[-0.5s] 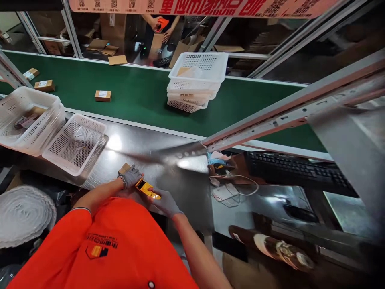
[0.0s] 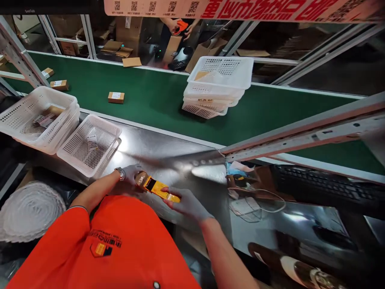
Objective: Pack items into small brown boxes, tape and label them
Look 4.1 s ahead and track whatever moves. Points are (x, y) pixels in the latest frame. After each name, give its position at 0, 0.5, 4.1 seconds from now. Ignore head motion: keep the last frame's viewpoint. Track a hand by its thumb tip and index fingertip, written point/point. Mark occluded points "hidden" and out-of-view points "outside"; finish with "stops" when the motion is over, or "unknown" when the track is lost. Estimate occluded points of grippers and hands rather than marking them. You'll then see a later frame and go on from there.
yellow tape dispenser: (157, 188) (138, 179) (177, 178)
right hand: (164, 201)/(161, 193) (144, 189)/(142, 183) unknown

